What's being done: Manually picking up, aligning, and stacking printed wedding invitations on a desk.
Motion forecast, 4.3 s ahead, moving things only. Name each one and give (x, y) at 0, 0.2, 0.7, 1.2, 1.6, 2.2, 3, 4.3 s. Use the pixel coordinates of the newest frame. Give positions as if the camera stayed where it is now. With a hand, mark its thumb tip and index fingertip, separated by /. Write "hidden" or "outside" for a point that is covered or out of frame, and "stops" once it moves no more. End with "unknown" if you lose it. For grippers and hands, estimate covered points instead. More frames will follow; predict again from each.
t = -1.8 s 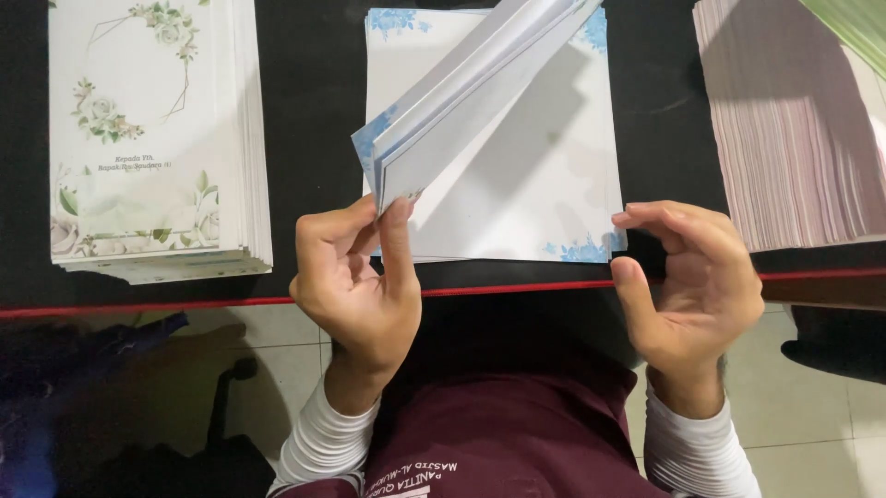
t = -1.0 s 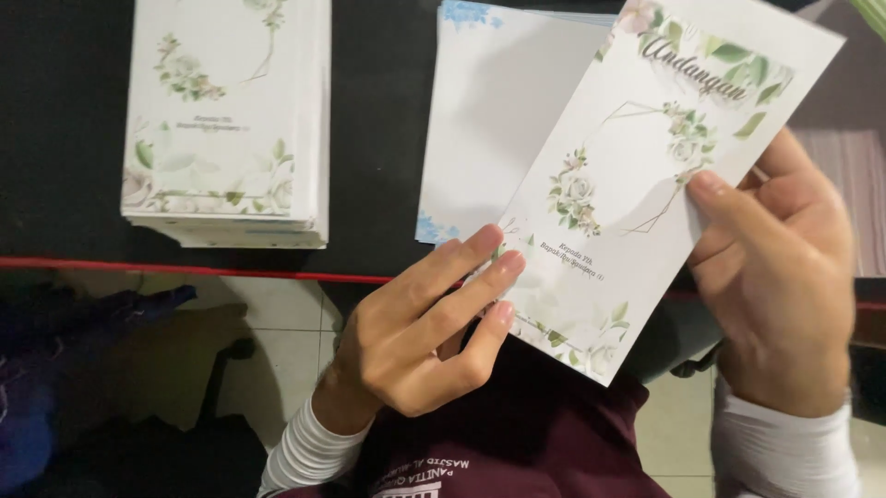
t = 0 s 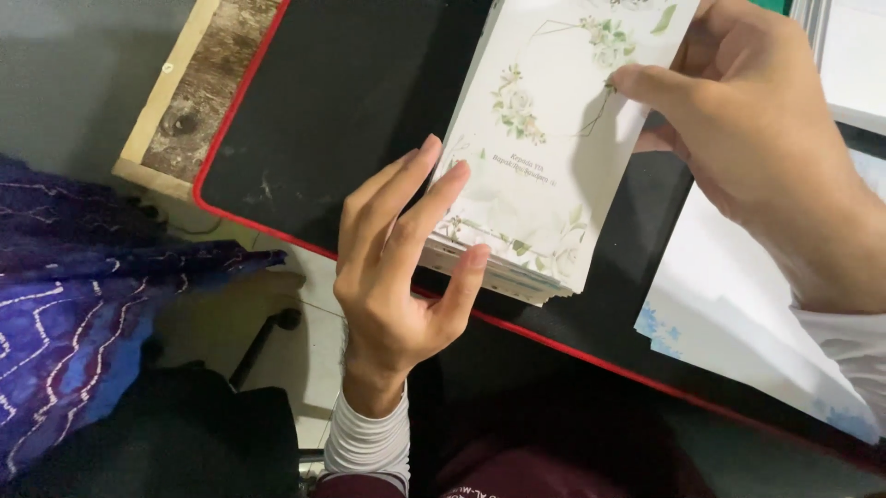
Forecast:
folded floral invitation: (565, 104) (558, 104) (553, 97) (558, 98) (555, 99) (543, 110) stops
left hand: (476, 234)/(459, 177) (481, 234)/(458, 188) (482, 246)/(453, 166) (458, 232)/(457, 169) (466, 238)/(457, 164) (531, 297)/(500, 239) (529, 291)/(503, 239) (500, 187)/(476, 114)
right hand: (617, 69)/(616, 57) (615, 70)/(613, 46) (622, 116)/(687, 54) (651, 109)/(585, 73) (686, 112)/(554, 61) (519, 234)/(446, 165) (532, 147)/(471, 56) (590, 144)/(672, 68)

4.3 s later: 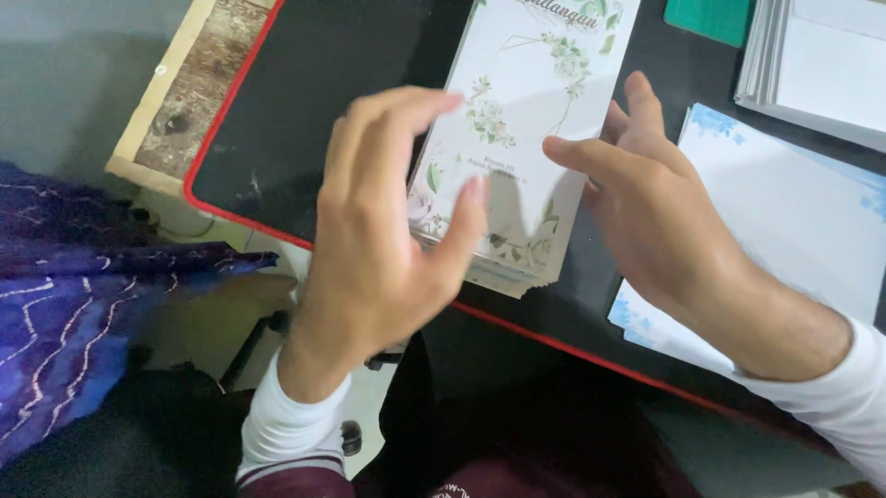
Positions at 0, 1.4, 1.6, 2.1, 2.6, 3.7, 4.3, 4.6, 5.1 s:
folded floral invitation: (523, 104) (521, 117) (525, 132) (521, 121) (523, 123) hidden hidden hidden hidden
stack of floral invitations: (521, 122) (513, 137) (515, 142) (514, 132) (517, 135) (694, 174) outside outside outside
left hand: (478, 176)/(456, 108) (437, 194)/(437, 111) (441, 193)/(441, 110) (410, 165)/(420, 103) (407, 158)/(398, 117) (601, 303)/(584, 165) outside outside outside
right hand: (563, 138)/(643, 71) (558, 189)/(514, 154) (567, 181)/(511, 143) (549, 177)/(530, 144) (551, 178)/(535, 142) (724, 184)/(665, 157) outside outside outside

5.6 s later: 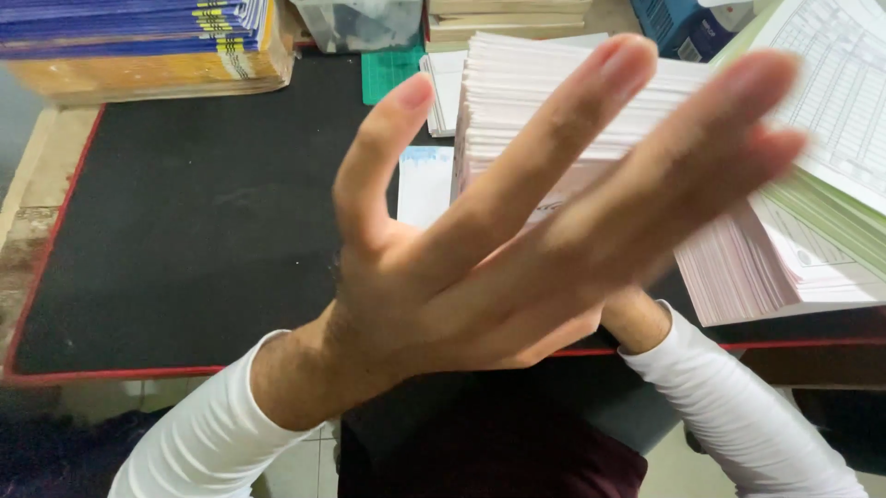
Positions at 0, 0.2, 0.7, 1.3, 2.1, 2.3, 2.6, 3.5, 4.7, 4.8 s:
stack of floral invitations: (568, 138) (603, 131) (564, 155) (266, 191) (220, 206) stops
floral invitation with blue-cornered inside: (426, 194) (426, 194) (426, 194) (426, 194) (426, 194) (426, 194) (426, 194) (411, 231) (363, 243) (372, 247)
white envelope: hidden hidden hidden (537, 81) (537, 81) (537, 81) (537, 81) (537, 81) (544, 201) (530, 246)
left hand: (612, 237)/(698, 126) (609, 227)/(642, 89) (513, 202)/(491, 145) (146, 292)/(120, 223) (204, 308)/(183, 276) (213, 308)/(197, 279) (271, 279)/(215, 290) (394, 292)/(373, 244) (401, 305)/(357, 253) (416, 319)/(373, 254)
right hand: (534, 227)/(575, 178) (539, 220)/(570, 174) (531, 201)/(559, 147) (228, 188)/(238, 196) (206, 202)/(213, 207) (246, 210)/(261, 177) (456, 181)/(455, 143) (524, 188)/(513, 136) (576, 191)/(581, 153) (562, 215)/(563, 185)

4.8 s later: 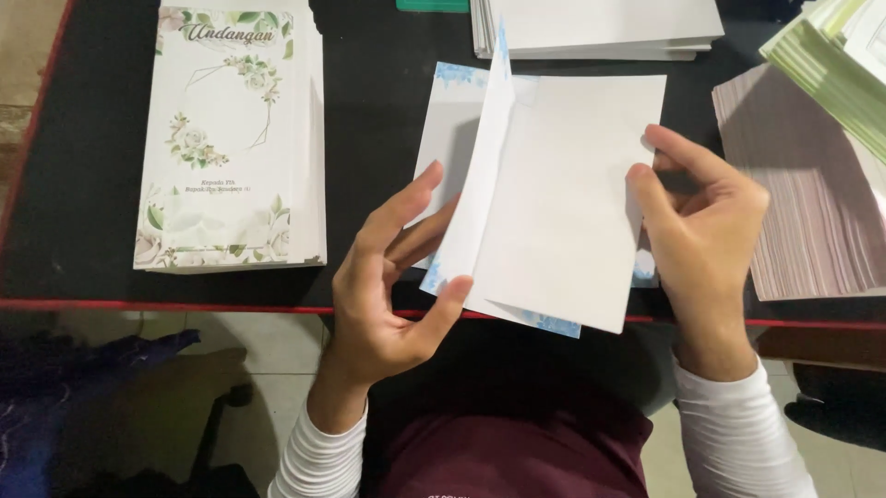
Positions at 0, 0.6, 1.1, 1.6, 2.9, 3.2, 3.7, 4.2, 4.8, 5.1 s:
floral invitation with blue-cornered inside: (485, 194) (538, 221) (542, 219) (549, 218) (574, 170) (287, 114) (232, 123) (225, 117) (218, 129) (202, 127)
left hand: (468, 279)/(428, 198) (518, 346)/(526, 266) (521, 334)/(527, 272) (523, 337)/(530, 280) (447, 358)/(436, 324) (96, 307)/(87, 273) (149, 275)/(123, 241) (134, 267)/(130, 242) (163, 262)/(138, 232) (96, 227)/(33, 144)
right hand: (639, 167)/(645, 131) (640, 198)/(645, 169) (583, 330)/(585, 334) (586, 336)/(584, 343) (589, 214)/(639, 108) (290, 129)/(279, 71) (238, 133)/(259, 79) (256, 150)/(275, 26) (277, 291)/(247, 84) (262, 233)/(286, 49)

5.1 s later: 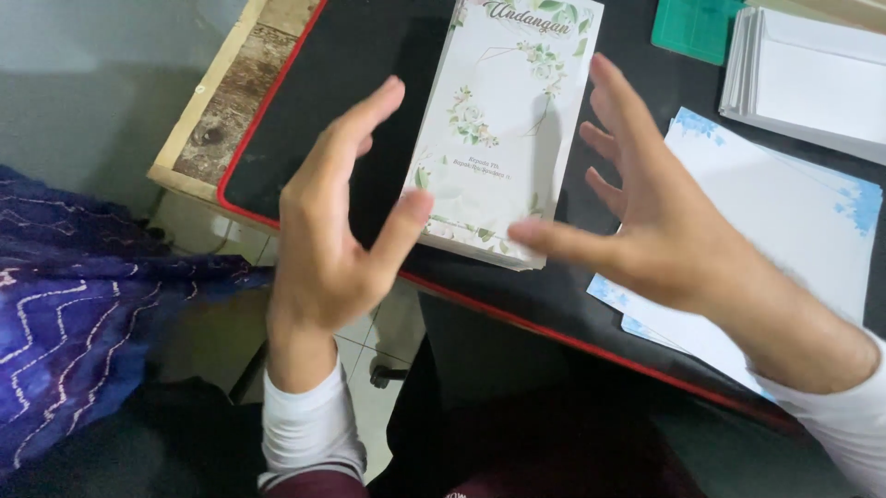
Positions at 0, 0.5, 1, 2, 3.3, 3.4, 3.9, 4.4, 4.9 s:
floral invitation with blue-cornered inside: (768, 235) (768, 235) (768, 235) (768, 235) (768, 235) (768, 235) (768, 235) (742, 253) (769, 243)
white envelope: (824, 76) (824, 76) (824, 76) (824, 76) (824, 76) (824, 76) (824, 76) outside (884, 95)
left hand: (425, 183)/(397, 91) (475, 61)/(456, 2) (477, 66)/(481, 5) (496, 248)/(475, 197) (531, 266)/(470, 220) (534, 264)/(475, 214) (715, 275)/(625, 250) (682, 299)/(698, 228) (651, 254)/(674, 238)
right hand: (529, 231)/(602, 63) outside/(504, 41) (516, 110)/outside (485, 165)/(489, 72) (471, 112)/(471, 25) (507, 180)/(492, 100) (834, 144)/(867, 81) (857, 136)/(859, 99) (870, 123)/(869, 111)

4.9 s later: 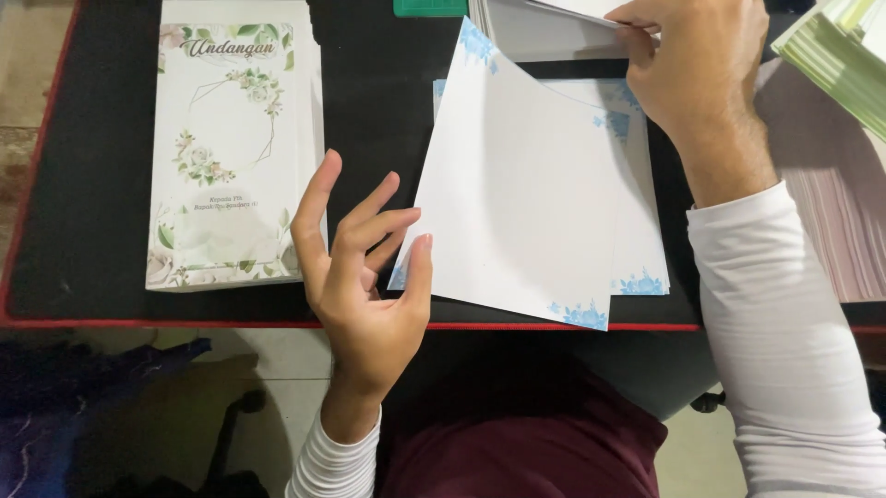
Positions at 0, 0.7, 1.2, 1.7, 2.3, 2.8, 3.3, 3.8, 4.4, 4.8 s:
floral invitation with blue-cornered inside: (512, 187) (531, 199) (510, 218) (556, 214) (572, 231) (572, 227) (572, 231) (568, 232) (577, 294) (333, 156)
white envelope: (588, 8) outside (681, 107) (607, 216) hidden hidden hidden hidden hidden hidden
left hand: (419, 234)/(415, 217) (422, 243)/(432, 242) (452, 266)/(448, 255) (542, 369)/(521, 246) (543, 348)/(551, 294) (544, 345)/(549, 294) (522, 334)/(549, 300) (544, 338)/(553, 308) (521, 397)/(528, 395) (285, 300)/(265, 304)
right hand: (624, 27)/(616, 18) (645, 1)/(645, 0) (801, 32)/(824, 35) (625, 196)/(615, 180) (634, 331)/(650, 297) (639, 337)/(626, 353) (632, 346)/(626, 359) (638, 335)/(629, 348) (631, 326)/(643, 256) (396, 181)/(419, 73)

